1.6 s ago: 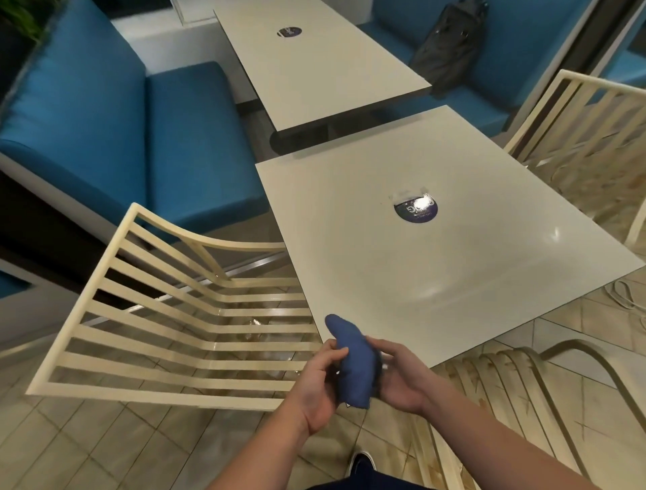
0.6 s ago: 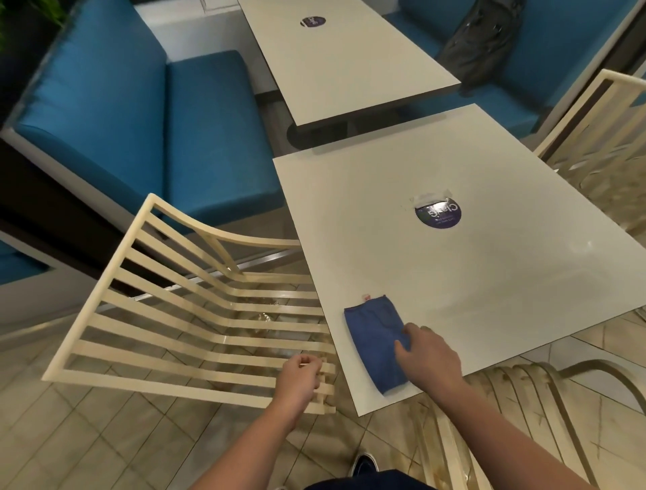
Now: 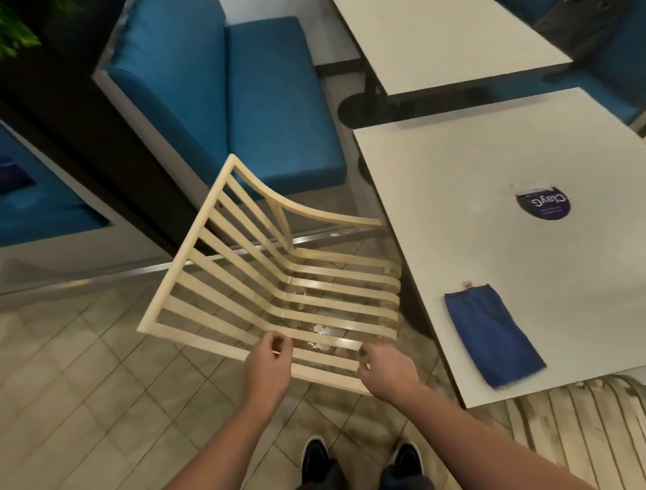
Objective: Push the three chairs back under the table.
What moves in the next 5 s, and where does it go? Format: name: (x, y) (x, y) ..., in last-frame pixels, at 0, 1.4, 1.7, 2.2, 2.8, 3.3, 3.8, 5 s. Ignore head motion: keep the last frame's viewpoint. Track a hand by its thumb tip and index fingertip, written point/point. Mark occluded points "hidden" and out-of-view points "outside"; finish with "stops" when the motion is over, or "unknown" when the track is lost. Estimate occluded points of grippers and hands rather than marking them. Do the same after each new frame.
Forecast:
cream slatted armchair: (273, 288) (282, 283) (288, 286) (292, 288) (297, 288) (297, 288) (298, 289) (322, 316)
left hand: (291, 338)/(293, 342) (191, 334)/(176, 290) (213, 338)/(190, 300) (218, 321)/(199, 299) (229, 323)/(210, 301) (232, 326)/(213, 305) (242, 331)/(214, 306) outside
right hand: (360, 360)/(360, 351) (395, 357)/(381, 344) (405, 343)/(394, 330) (389, 344)/(380, 335) (400, 346)/(386, 335) (402, 349)/(391, 334) (366, 367)/(365, 349) outside

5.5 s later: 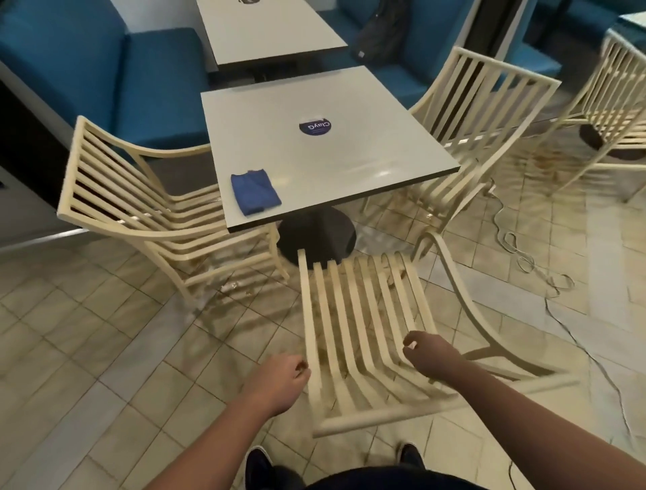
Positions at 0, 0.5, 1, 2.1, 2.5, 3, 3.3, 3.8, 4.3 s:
cream slatted armchair: (378, 349) (399, 340) (394, 320) (382, 271) (376, 269) (371, 269) (369, 271) (362, 268) (360, 265)
left hand: (314, 365)/(312, 370) (385, 390)/(369, 402) (392, 382)/(362, 374) (389, 307)/(369, 308) (378, 303)/(360, 305) (374, 307)/(355, 312) (376, 307)/(352, 311) (366, 295)/(341, 298) (357, 306)/(337, 302)
right hand: (410, 348)/(409, 345) (510, 373)/(505, 372) (502, 337)/(506, 346) (468, 263)/(464, 268) (460, 274)/(458, 272) (475, 264)/(466, 266) (475, 268)/(466, 264) (462, 261)/(455, 258) (470, 251)/(458, 257)

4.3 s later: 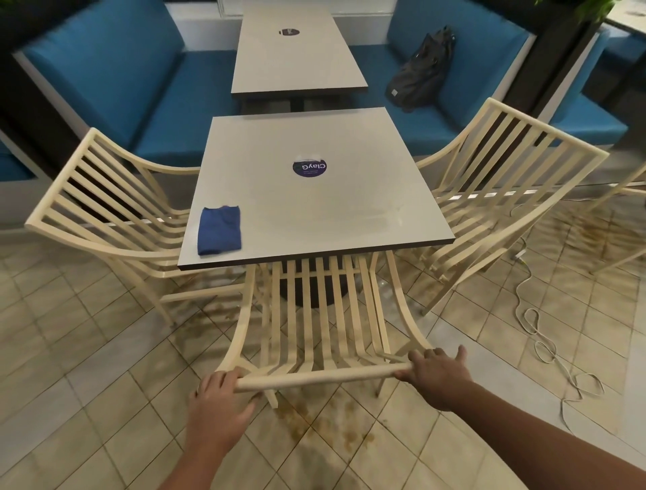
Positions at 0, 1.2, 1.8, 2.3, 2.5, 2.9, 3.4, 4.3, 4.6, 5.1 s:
cream slatted armchair: (479, 200) (479, 200) (479, 200) (479, 200) (479, 200) (479, 200) (482, 196) (468, 203) (461, 198) (463, 198)
left hand: (262, 398)/(247, 385) (255, 387)/(236, 387) (273, 367)/(265, 365) (458, 309)/(453, 313) (513, 295)/(504, 300) (525, 251)/(517, 258) (495, 226)/(488, 231) (465, 236)/(464, 235) (431, 227)/(430, 226) (417, 224)/(415, 227)
right hand: (401, 370)/(409, 360) (390, 370)/(402, 367) (447, 354)/(449, 349) (544, 295)/(540, 292) (582, 280)/(576, 278) (581, 247)/(577, 247) (561, 207)/(557, 204) (550, 194)/(546, 190) (527, 198)/(527, 195) (514, 204)/(517, 203)

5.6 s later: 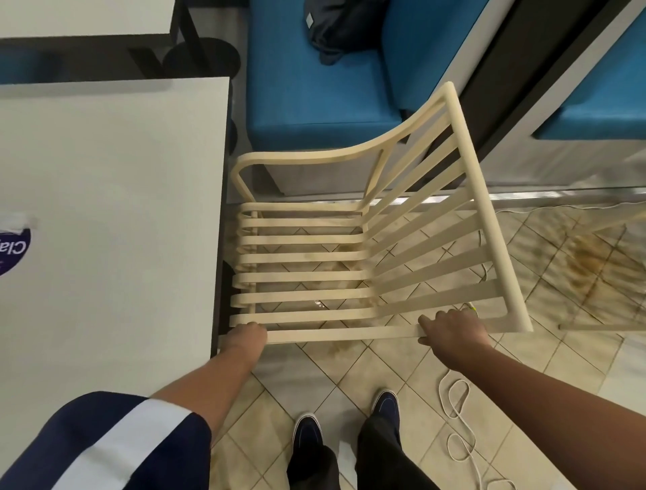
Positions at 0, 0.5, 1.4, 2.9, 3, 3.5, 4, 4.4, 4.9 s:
cream slatted armchair: (367, 258) (366, 260) (365, 263) (360, 267) (357, 267) stops
left hand: (243, 342)/(253, 333) (242, 349)/(250, 340) (241, 354)/(248, 349) (262, 360)/(265, 356) (261, 364)/(264, 358) (180, 484)/(191, 456) outside outside outside
right hand: (419, 331)/(427, 321) (418, 337)/(425, 328) (413, 344)/(421, 335) (408, 362)/(407, 341) (398, 372)/(398, 347) outside/(355, 471) outside outside outside

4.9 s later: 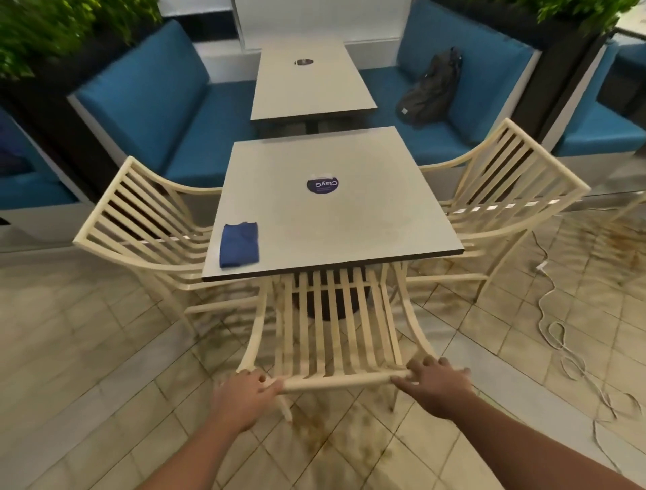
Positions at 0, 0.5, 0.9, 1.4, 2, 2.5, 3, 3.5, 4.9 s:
cream slatted armchair: (164, 240) (164, 240) (164, 240) (164, 240) (164, 240) (164, 240) (164, 240) (164, 240) (154, 226)
cream slatted armchair: (331, 335) (334, 336) (334, 333) (332, 325) (330, 323) (327, 323) (204, 309) stops
left hand: (278, 380)/(269, 384) (269, 395)/(266, 389) (277, 384)/(274, 381) (275, 369)/(270, 367) (271, 361)/(265, 361) (242, 357)/(245, 354) (196, 336)/(197, 338) (180, 284)/(180, 292) (83, 226)/(77, 233)
right hand: (393, 381)/(408, 374) (406, 385)/(420, 379) (416, 374)/(425, 363) (409, 359)/(418, 352) (403, 351)/(413, 345) (378, 341)/(388, 337) (292, 312)/(294, 303) (232, 283)/(232, 278) (209, 274)/(205, 259)

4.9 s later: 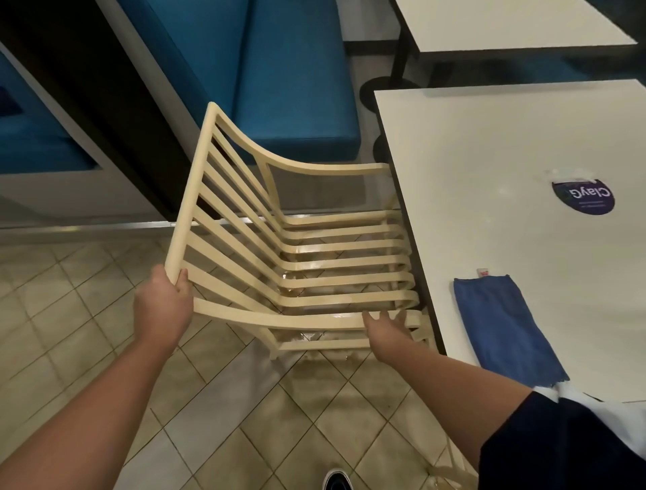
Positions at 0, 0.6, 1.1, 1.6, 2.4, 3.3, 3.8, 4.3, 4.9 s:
cream slatted armchair: (283, 253) (276, 259) (283, 249) (287, 246) (302, 257) stops
left hand: (180, 270)/(170, 285) (167, 287)/(158, 302) (187, 262)/(176, 275) (195, 256)/(186, 271) (385, 385)/(383, 389) outside outside outside outside
right hand: (388, 345)/(366, 309) (395, 345)/(387, 324) (398, 318)/(395, 308) (395, 312)/(401, 295) (499, 401)/(477, 381) outside outside outside outside

